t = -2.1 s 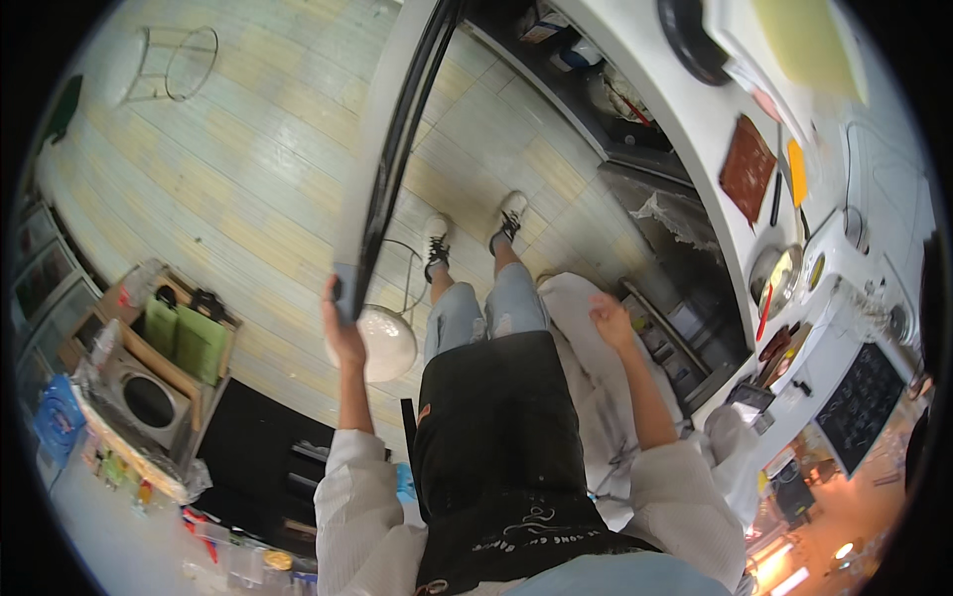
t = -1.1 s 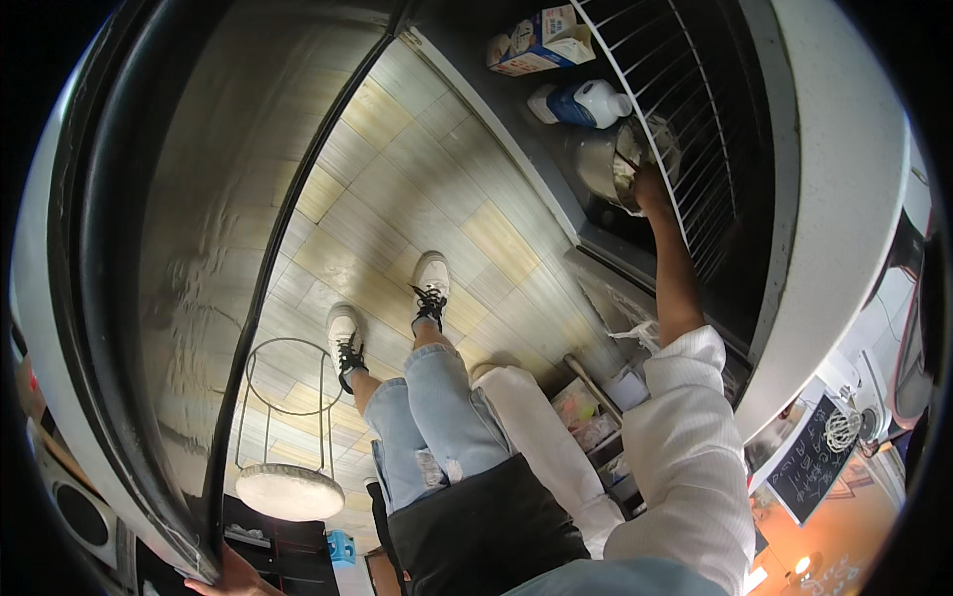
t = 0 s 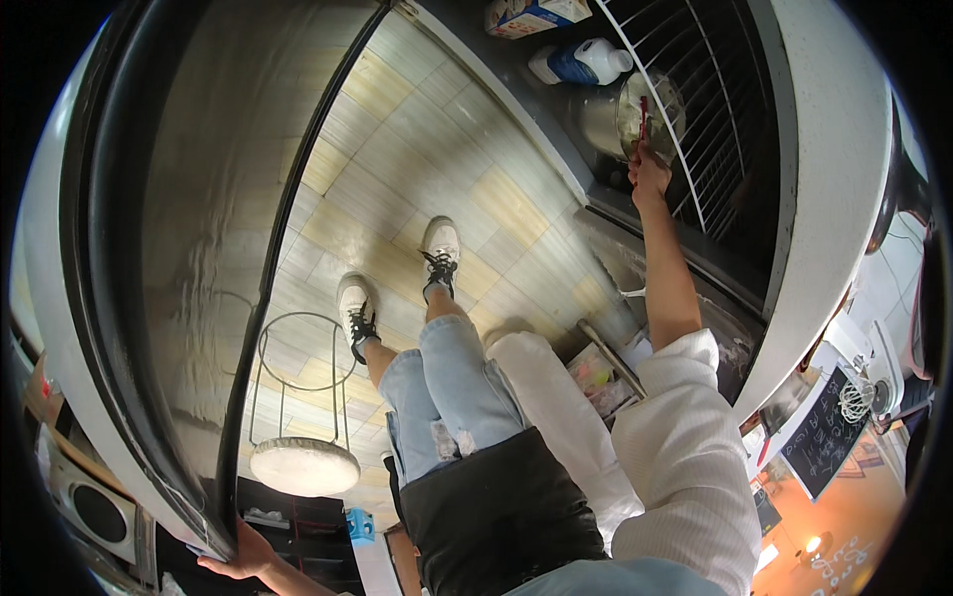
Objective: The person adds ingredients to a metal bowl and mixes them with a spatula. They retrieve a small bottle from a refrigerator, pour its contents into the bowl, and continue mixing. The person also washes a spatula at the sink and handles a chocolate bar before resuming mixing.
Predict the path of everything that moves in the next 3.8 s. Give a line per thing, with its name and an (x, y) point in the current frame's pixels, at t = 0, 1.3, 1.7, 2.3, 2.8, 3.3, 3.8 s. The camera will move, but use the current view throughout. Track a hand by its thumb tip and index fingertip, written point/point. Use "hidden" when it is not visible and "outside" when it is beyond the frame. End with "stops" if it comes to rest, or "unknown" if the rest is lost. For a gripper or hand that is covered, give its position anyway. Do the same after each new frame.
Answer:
steel refrigerator door: (186, 238) (288, 176) (281, 181) (279, 183) (276, 186) (284, 189) (308, 311)
dark red spatula with white blade: (645, 119) (803, 512) (802, 478) (798, 467) (797, 471) (804, 486) (653, 426)
left hand: (192, 556)/(182, 516) (262, 476)/(241, 438) (278, 484)/(262, 448) (283, 490)/(267, 455) (286, 492)/(264, 453) (290, 493)/(274, 460) (331, 537)/(303, 491)
right hand: (641, 142)/(632, 144) (750, 497)/(752, 489) (751, 470)/(752, 465) (748, 465)/(749, 459) (749, 467)/(747, 459) (752, 484)/(749, 470) (627, 436)/(610, 432)

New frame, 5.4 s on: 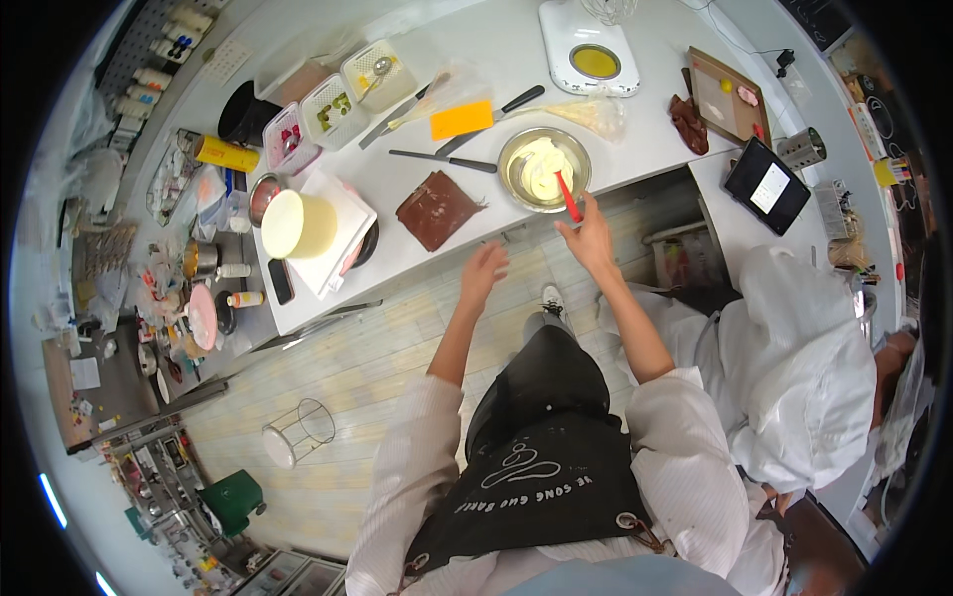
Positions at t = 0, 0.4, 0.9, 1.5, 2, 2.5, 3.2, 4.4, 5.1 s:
bright red spatula: (566, 194) (569, 161) (546, 161) (528, 195) (489, 185) (507, 233) (484, 212) (497, 201) (517, 236)
metal bowl of pale yellow cream: (543, 168) (543, 168) (518, 170) (468, 183) (470, 202) (471, 213) (471, 216) (468, 224) (461, 225)
left hand: (498, 250)/(499, 245) (528, 197)/(526, 200) (494, 209)/(492, 211) (442, 236)/(434, 240) (439, 260)/(438, 260) (444, 268)/(443, 265) (442, 274)/(442, 270) stops
right hand: (564, 220)/(582, 196) (582, 166)/(588, 166) (586, 168)/(585, 162) (581, 206)/(573, 195) (534, 193)/(528, 182) (553, 243)/(551, 231) (526, 221)/(524, 209) (538, 213)/(541, 203) (559, 246)/(565, 239)

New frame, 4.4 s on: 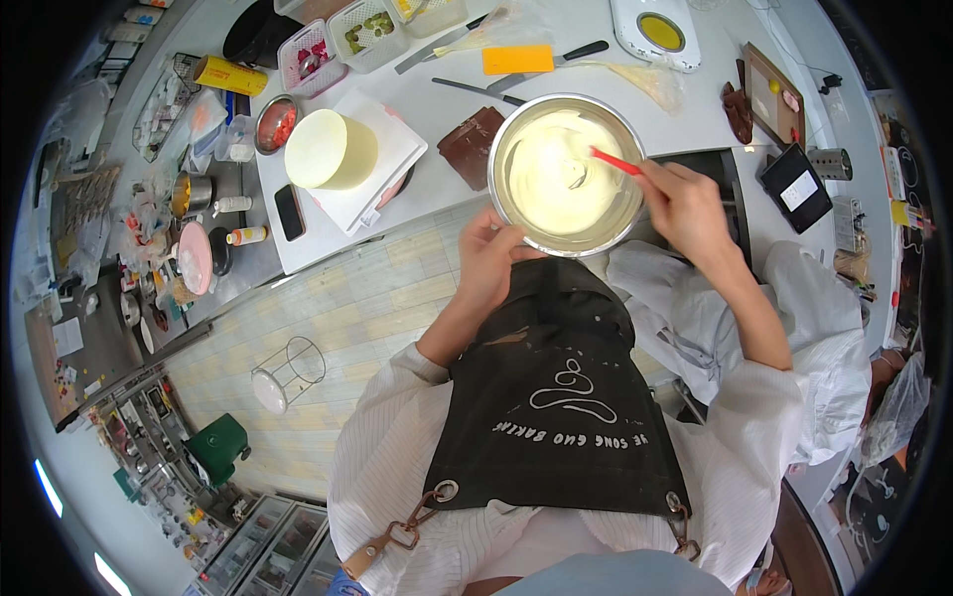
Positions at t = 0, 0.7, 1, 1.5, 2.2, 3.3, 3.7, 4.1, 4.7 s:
bright red spatula: (614, 161) (628, 201) (629, 201) (591, 173) (604, 155) (594, 154) (553, 162) (597, 174) (577, 187)
metal bowl of pale yellow cream: (567, 174) (560, 175) (561, 174) (563, 170) (555, 161) (550, 157) (567, 167) (528, 141) (531, 153)
left hand: (520, 227)/(522, 222) (516, 224)/(518, 219) (517, 224)/(519, 217) (518, 221)/(520, 216) (514, 215)/(511, 213) (511, 211)/(509, 209) (514, 209)/(517, 204) (497, 201)/(492, 205) (500, 209)/(490, 214)
right hand: (643, 180)/(644, 170) (658, 217)/(661, 211) (653, 219)/(657, 216) (628, 192)/(628, 179) (635, 180)/(637, 172) (626, 170)/(627, 163) (601, 146)/(577, 137) (631, 173)/(632, 172) (613, 193)/(605, 183)

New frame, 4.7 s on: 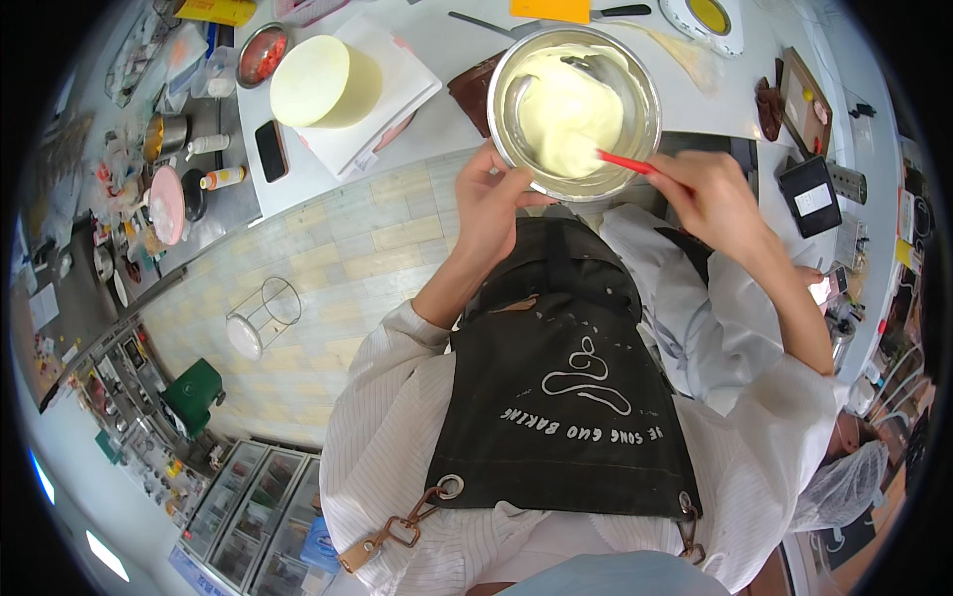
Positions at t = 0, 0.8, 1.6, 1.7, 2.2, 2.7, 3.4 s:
bright red spatula: (621, 161) (603, 112) (619, 87) (616, 84) (532, 129) (315, 341) (260, 444)
metal bowl of pale yellow cream: (573, 113) (569, 116) (572, 82) (567, 85) (478, 159) (311, 359) (273, 455)
cream-smeared plastic piping bag: (685, 58) (685, 58) (685, 58) (666, 45) outside (223, 375) (196, 436)
left hand: (529, 170)/(517, 175) (525, 166)/(524, 165) (527, 131)/(529, 115) (529, 140)/(528, 121) (467, 250)/(462, 239) (344, 393)/(341, 388) (289, 465)/(288, 463)
right hand: (661, 177)/(652, 163) (632, 127)/(634, 127) (680, 34)/(686, 17) (664, 44)/(665, 26) outside (179, 310)/(173, 294) (193, 435)/(193, 433)

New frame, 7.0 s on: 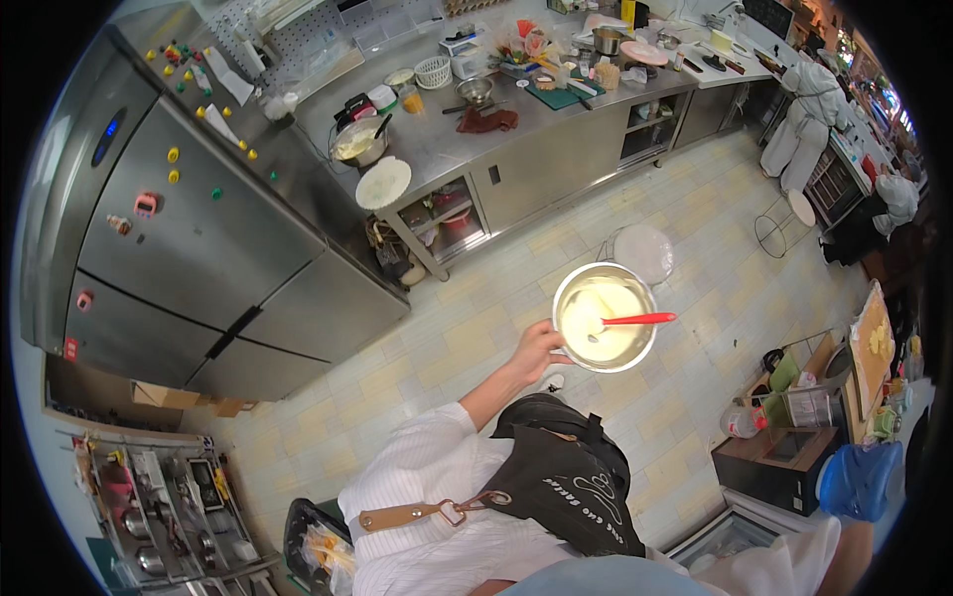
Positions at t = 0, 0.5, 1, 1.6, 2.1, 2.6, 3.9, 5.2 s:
bright red spatula: (633, 319) (689, 281) (755, 290) (821, 297) (840, 244) (830, 212) (858, 191) (825, 122)
metal bowl of pale yellow cream: (605, 317) (666, 266) (738, 274) (819, 277) (831, 222) (822, 177) (847, 172) (817, 108)
left hand: (564, 336)/(570, 329) (619, 289)/(626, 284) (689, 288)/(690, 286) (775, 288)/(777, 285) (793, 239)/(792, 236) (794, 207)/(794, 204) (826, 192)/(826, 190) (804, 127)/(804, 126)

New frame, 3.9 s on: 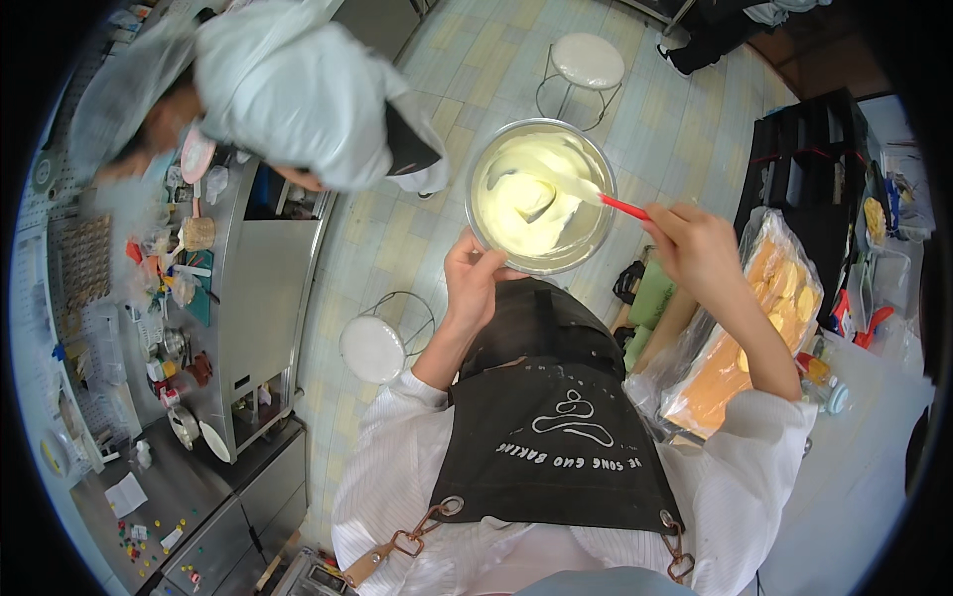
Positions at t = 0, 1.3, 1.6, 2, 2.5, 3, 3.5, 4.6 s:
bright red spatula: (618, 206) outside outside outside outside outside outside outside
metal bowl of pale yellow cream: (541, 197) outside outside outside outside outside outside outside
left hand: (505, 251)/(502, 250) (459, 12)/(454, 12) outside outside outside outside outside outside
right hand: (651, 222)/(653, 213) outside outside outside outside outside outside outside

